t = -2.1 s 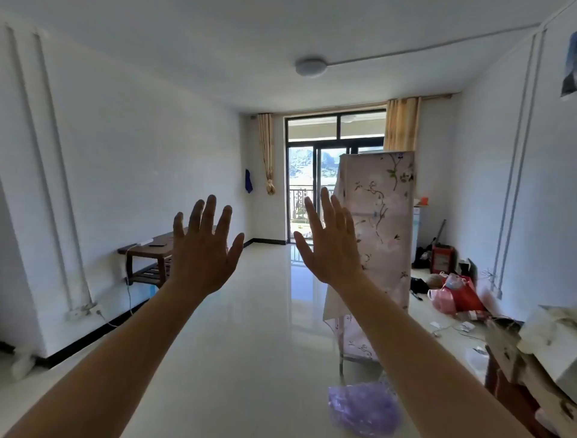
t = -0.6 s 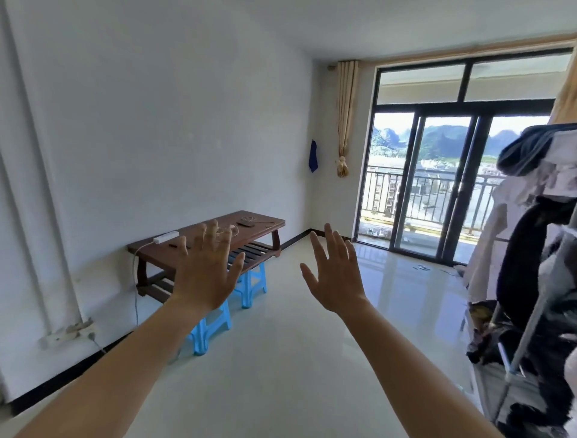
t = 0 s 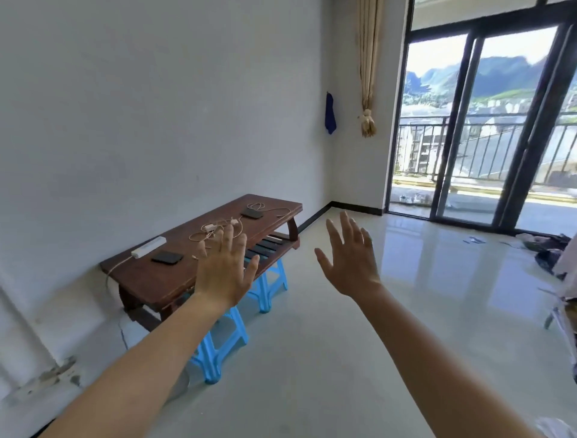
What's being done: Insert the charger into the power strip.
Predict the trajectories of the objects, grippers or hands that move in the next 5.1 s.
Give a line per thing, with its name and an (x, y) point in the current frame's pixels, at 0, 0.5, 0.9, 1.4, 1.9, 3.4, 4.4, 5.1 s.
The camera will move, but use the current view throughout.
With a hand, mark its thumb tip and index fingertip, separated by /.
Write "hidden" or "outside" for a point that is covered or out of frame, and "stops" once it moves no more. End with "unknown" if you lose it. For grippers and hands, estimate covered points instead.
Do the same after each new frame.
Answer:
white charger plug: (209, 228) (209, 228) (209, 228) (209, 228) (209, 228) (161, 239) (160, 241) (162, 244)
left hand: (256, 256)/(242, 236) (217, 224)/(205, 217) (215, 206)/(206, 204) (208, 222)/(198, 223) (190, 242)/(184, 245) (153, 252)/(144, 249) stops
right hand: (318, 250)/(331, 222) (253, 219)/(256, 204) (244, 198)/(247, 189) (227, 212)/(225, 206) (214, 228)/(207, 223) (162, 234)/(154, 235) stops

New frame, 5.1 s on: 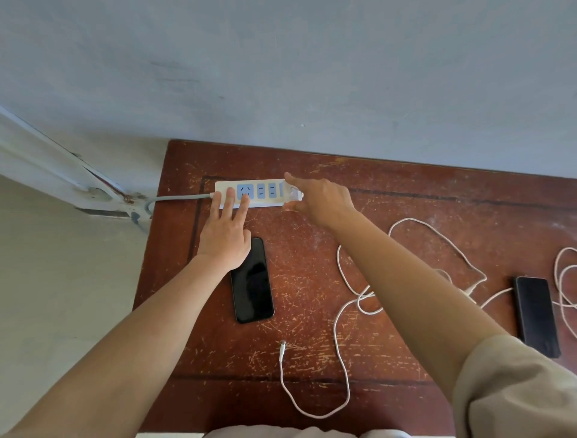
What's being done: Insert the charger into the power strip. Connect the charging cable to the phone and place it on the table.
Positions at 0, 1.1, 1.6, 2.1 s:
white charger plug: (293, 192) (275, 186) stops
left hand: (248, 229)/(243, 195) (449, 346)/(458, 310) (528, 344)/(510, 302) (560, 317)/(522, 266)
right hand: (285, 203)/(287, 168) (501, 380)/(534, 366) outside outside

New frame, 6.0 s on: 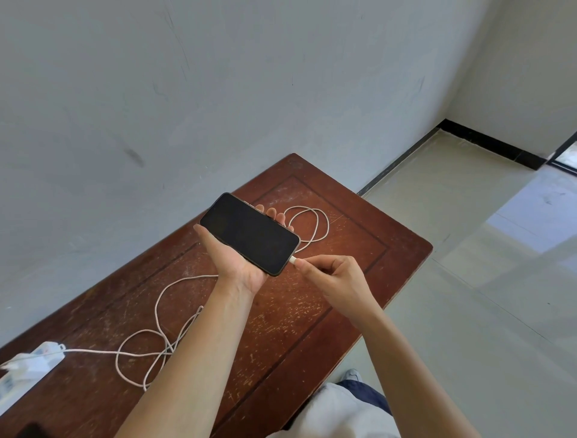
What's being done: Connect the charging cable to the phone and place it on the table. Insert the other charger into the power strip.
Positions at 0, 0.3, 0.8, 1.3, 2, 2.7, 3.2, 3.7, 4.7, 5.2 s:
white charger plug: (235, 306) (235, 306) (235, 306) (235, 306) (235, 306) (235, 306) (235, 306) (235, 306) (209, 321) (21, 274)
black phone with silver edge: (250, 234) (250, 232) (254, 235) (256, 236) (277, 244) (319, 272) (324, 271) stops
white charging cable: (307, 233) (306, 234) (306, 233) (306, 234) (304, 232) (302, 244) (302, 243) (310, 242) stops
white charging cable: (167, 349) (167, 349) (167, 349) (167, 349) (167, 349) (167, 349) (167, 349) (167, 349) (167, 354) (90, 406)
left hand: (208, 215)/(260, 207) (207, 212)/(261, 206) (209, 215)/(258, 208) (206, 220)/(251, 210) (240, 229)/(272, 223) (300, 264)/(310, 268) (308, 259)/(301, 269) (291, 259)/(292, 268) (161, 394)/(149, 375) (54, 402)/(63, 395)
right hand: (299, 259)/(294, 268) (311, 240)/(295, 251) (304, 248)/(294, 253) (305, 248)/(295, 254) (329, 299)/(324, 308) (381, 250)/(378, 251) (385, 253)/(383, 254) (370, 249)/(381, 238) (210, 319)/(231, 303) (39, 269)/(65, 253)

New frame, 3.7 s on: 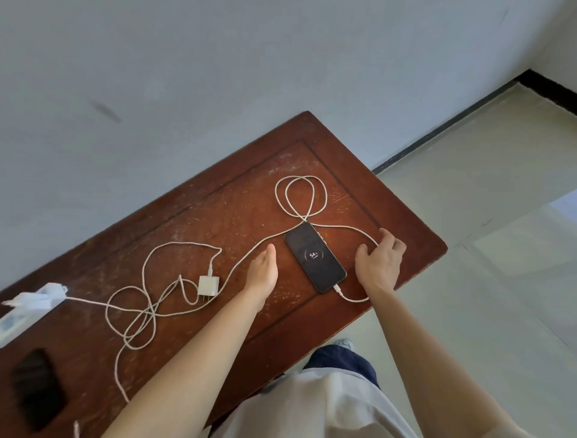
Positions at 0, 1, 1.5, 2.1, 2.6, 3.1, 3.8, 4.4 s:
white charger plug: (208, 285) (187, 292) outside outside outside outside outside outside
white charging cable: (146, 314) (142, 317) (40, 368) (62, 364) (77, 360) (90, 354) (76, 354) (72, 356)
left hand: (270, 244)/(275, 251) (136, 351)/(131, 330) (39, 346)/(51, 339) (1, 358)/outside (1, 363)/outside outside (2, 365)/outside (3, 365)/outside
right hand: (366, 244)/(383, 231) (185, 291)/(209, 277) outside/(18, 221) outside outside (20, 321)/outside outside/(1, 297) outside

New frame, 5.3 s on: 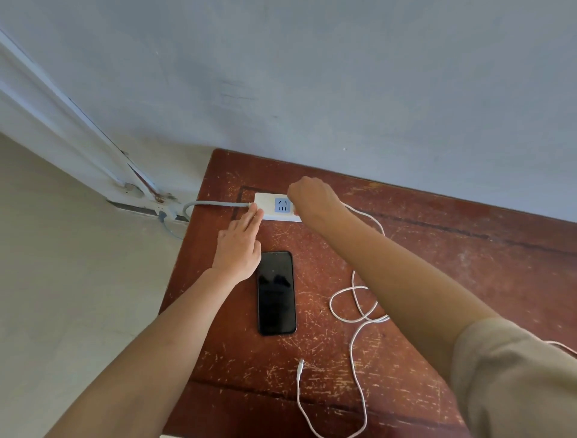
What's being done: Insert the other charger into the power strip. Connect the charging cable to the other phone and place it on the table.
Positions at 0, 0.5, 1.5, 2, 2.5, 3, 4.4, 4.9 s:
black phone: (276, 293) (276, 293) (313, 304) (328, 310) (294, 271) (300, 274) (319, 269) (327, 273)
white charging cable: (368, 320) (378, 320) (390, 329) (395, 323) (423, 337) (427, 336) (426, 326) (420, 319)
left hand: (255, 238)/(258, 207) (261, 292)/(234, 271) (324, 285)/(293, 281) (297, 266)/(321, 248) (237, 264)/(291, 232) (242, 259)/(302, 232) (268, 229)/(333, 224) (280, 227)/(340, 226)
right hand: (308, 206)/(300, 198) (299, 343)/(323, 330) (357, 330)/(349, 358) (376, 323)/(348, 318) (390, 345)/(375, 356) (388, 346)/(370, 337) (396, 329)/(375, 347) (398, 324)/(371, 334)

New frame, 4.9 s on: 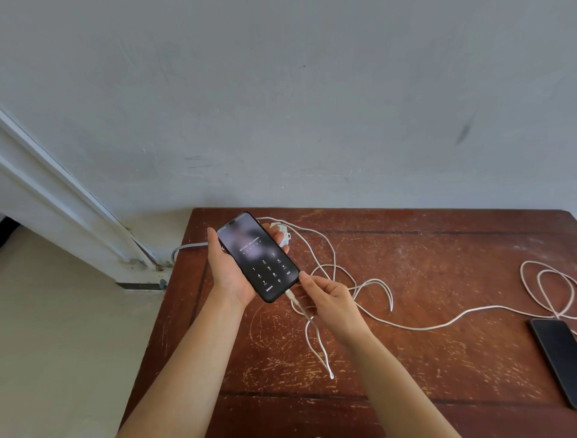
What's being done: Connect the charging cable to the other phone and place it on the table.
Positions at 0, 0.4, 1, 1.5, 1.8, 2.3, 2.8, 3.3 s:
black phone: (258, 256) (260, 257) (262, 258) (266, 264) (269, 262) (260, 293) (253, 295) (253, 295)
white charging cable: (331, 277) (332, 277) (333, 277) (333, 279) (333, 285) (327, 301) stops
left hand: (216, 226)/(265, 226) (218, 223)/(273, 227) (217, 226)/(260, 229) (223, 230)/(268, 235) (247, 259)/(267, 253) (243, 290)/(253, 284) (236, 293)/(246, 298) (236, 290)/(244, 295)
right hand: (301, 273)/(286, 285) (302, 277)/(289, 282) (304, 282)/(292, 276) (305, 288)/(292, 282) (299, 289)/(291, 283) (278, 322)/(278, 313) (273, 321)/(270, 313) (277, 323)/(274, 310)

